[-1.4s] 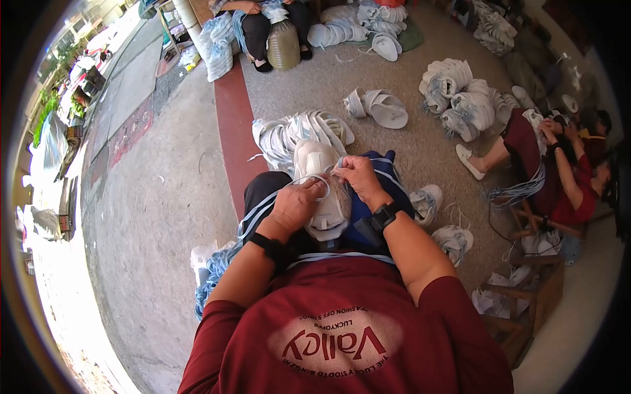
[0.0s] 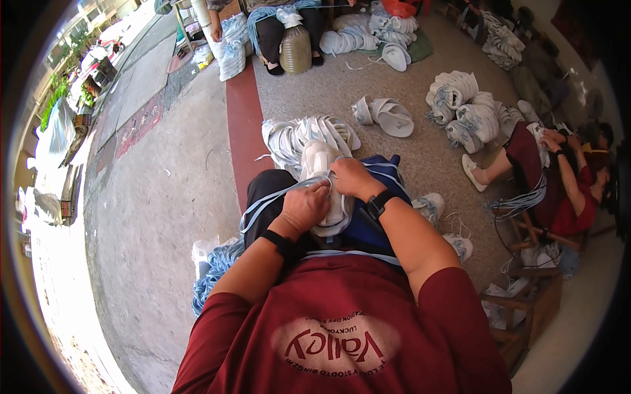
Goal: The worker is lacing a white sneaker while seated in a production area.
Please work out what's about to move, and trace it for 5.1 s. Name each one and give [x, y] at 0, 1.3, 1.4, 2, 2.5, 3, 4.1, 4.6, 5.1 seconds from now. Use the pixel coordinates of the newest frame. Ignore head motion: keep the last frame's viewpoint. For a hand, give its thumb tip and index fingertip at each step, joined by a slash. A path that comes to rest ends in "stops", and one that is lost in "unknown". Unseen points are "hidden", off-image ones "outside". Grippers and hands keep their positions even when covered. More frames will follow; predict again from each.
light blue shoelace: [320, 178] [317, 184] [317, 184] [311, 184] [312, 180] [319, 171] [332, 170] [320, 177] [319, 173]
left hand: [327, 199]/[326, 190] [330, 217]/[323, 214] [327, 223]/[324, 216] [274, 210]/[274, 212] [267, 183]/[268, 188] [316, 169]/[314, 169] [324, 181]/[318, 174] [315, 183]/[315, 179] [310, 181]/[311, 177]
right hand: [337, 179]/[338, 176] [325, 205]/[324, 207] [328, 214]/[333, 216] [325, 182]/[330, 191] [331, 191]/[326, 184] [329, 186]/[326, 172] [327, 181]/[327, 177] [322, 185]/[326, 176] [317, 187]/[320, 186]

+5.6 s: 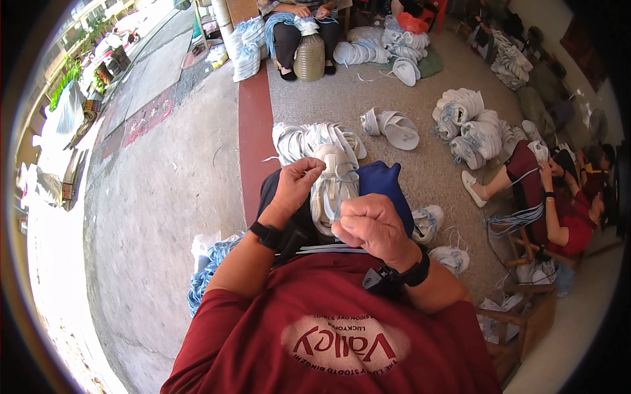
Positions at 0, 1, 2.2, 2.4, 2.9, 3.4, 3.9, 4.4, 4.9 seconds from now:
light blue shoelace: [333, 180] [344, 196] [308, 197] [314, 200] [320, 202] [332, 180] stops
left hand: [323, 172]/[326, 170] [344, 202]/[339, 210] [330, 214]/[326, 207] [330, 209]/[326, 194] [350, 219]/[341, 218] [345, 214]/[336, 217] [348, 215]/[338, 218] stops
right hand: [345, 222]/[366, 235] [355, 194]/[349, 188] unknown

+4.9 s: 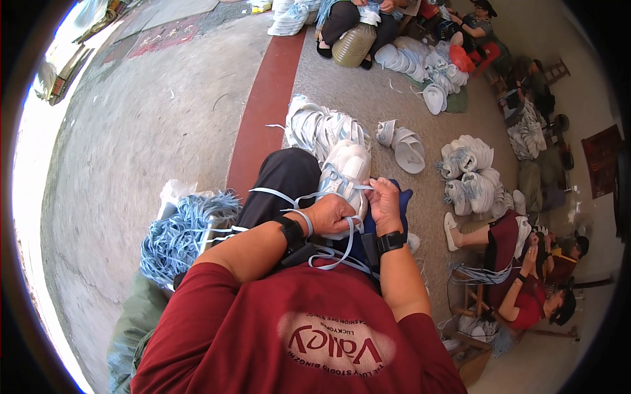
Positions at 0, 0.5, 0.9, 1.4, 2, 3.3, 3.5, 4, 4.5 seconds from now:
light blue shoelace: [346, 181] [327, 185] [332, 179] [338, 182] [337, 189] [339, 190] [341, 189] [352, 192] [349, 189]
left hand: [355, 221]/[342, 222] [356, 226]/[342, 223] [357, 225]/[345, 222] [360, 230]/[343, 227] [367, 279]/[351, 290] [370, 303]/[352, 300] [366, 311]/[349, 304] [376, 297]/[372, 287] [171, 161]/[180, 189]
right hand: [373, 180]/[372, 180] [333, 169]/[338, 165] [341, 154]/[341, 155] [356, 184]/[350, 174] [351, 178]/[342, 176] [344, 169]/[341, 169] [345, 169]/[341, 169] [342, 212]/[346, 204] [421, 243]/[421, 253]

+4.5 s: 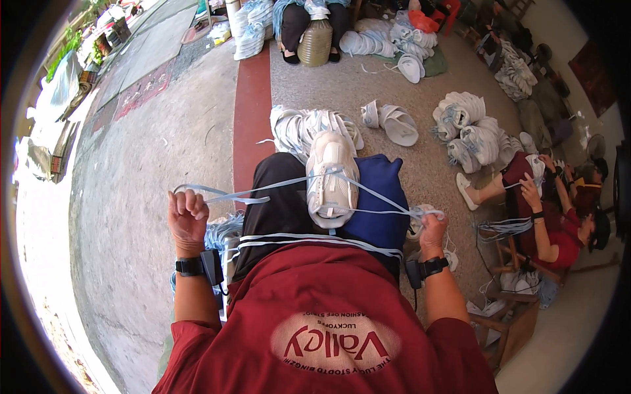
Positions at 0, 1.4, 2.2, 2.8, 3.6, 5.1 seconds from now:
left hand: [170, 195]/[183, 216] [320, 159]/[316, 160] [320, 181]/[316, 176] [317, 170]/[315, 169] [177, 225]/[177, 225] [314, 189]/[313, 188]
right hand: [428, 209]/[430, 219] [353, 169]/[358, 169] [346, 191]/[346, 177] [370, 180]/[371, 181] [445, 238]/[444, 243] [351, 177]/[357, 177]

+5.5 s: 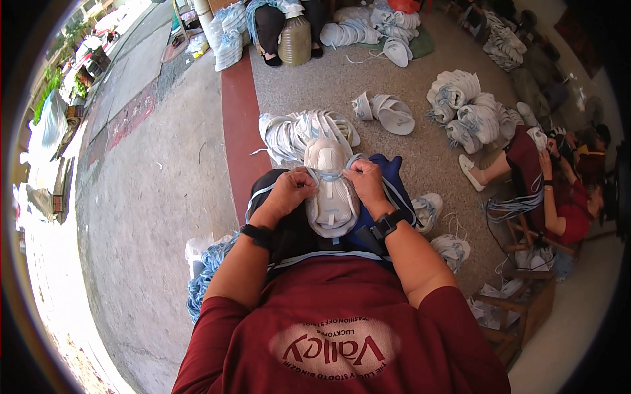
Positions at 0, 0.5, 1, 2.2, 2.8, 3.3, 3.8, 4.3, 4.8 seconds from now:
light blue shoelace: [329, 174] [328, 175] [338, 173] [321, 176] [323, 174] [323, 170] [317, 176] [313, 178] [345, 175]
left hand: [315, 192]/[313, 190] [317, 190]/[315, 189] [335, 182]/[332, 181] [313, 179]/[313, 176] [319, 173]/[315, 172] [322, 183]/[318, 183] [314, 182]/[312, 178] [311, 184]/[306, 178] [323, 179]/[326, 176]
right hand: [344, 173]/[351, 175] [341, 174]/[347, 176] [342, 180]/[346, 180] [333, 191]/[330, 183] [330, 181]/[328, 181] [328, 182]/[328, 182] [324, 185]/[326, 183] [318, 199]/[319, 199] [366, 216]/[364, 227]

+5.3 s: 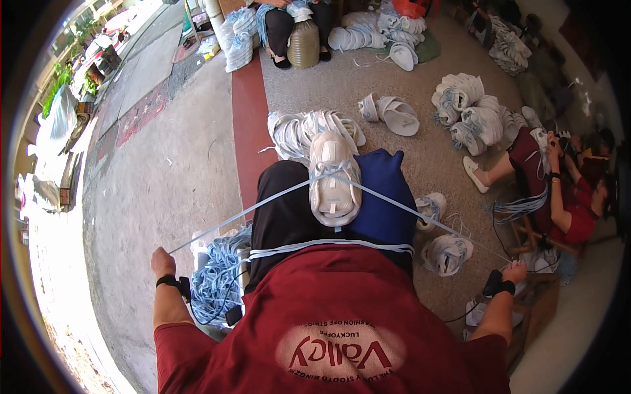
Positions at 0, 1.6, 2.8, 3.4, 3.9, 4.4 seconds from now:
left hand: [166, 251]/[167, 249] [319, 175]/[318, 180] [285, 198]/[274, 202] [300, 223]/[292, 222] [296, 220]/[288, 220] [271, 201]/[266, 203]
right hand: [514, 246]/[513, 248] [351, 178]/[356, 185] [404, 184]/[408, 181] [352, 177]/[352, 170] [345, 174]/[343, 173] [378, 188]/[379, 190]

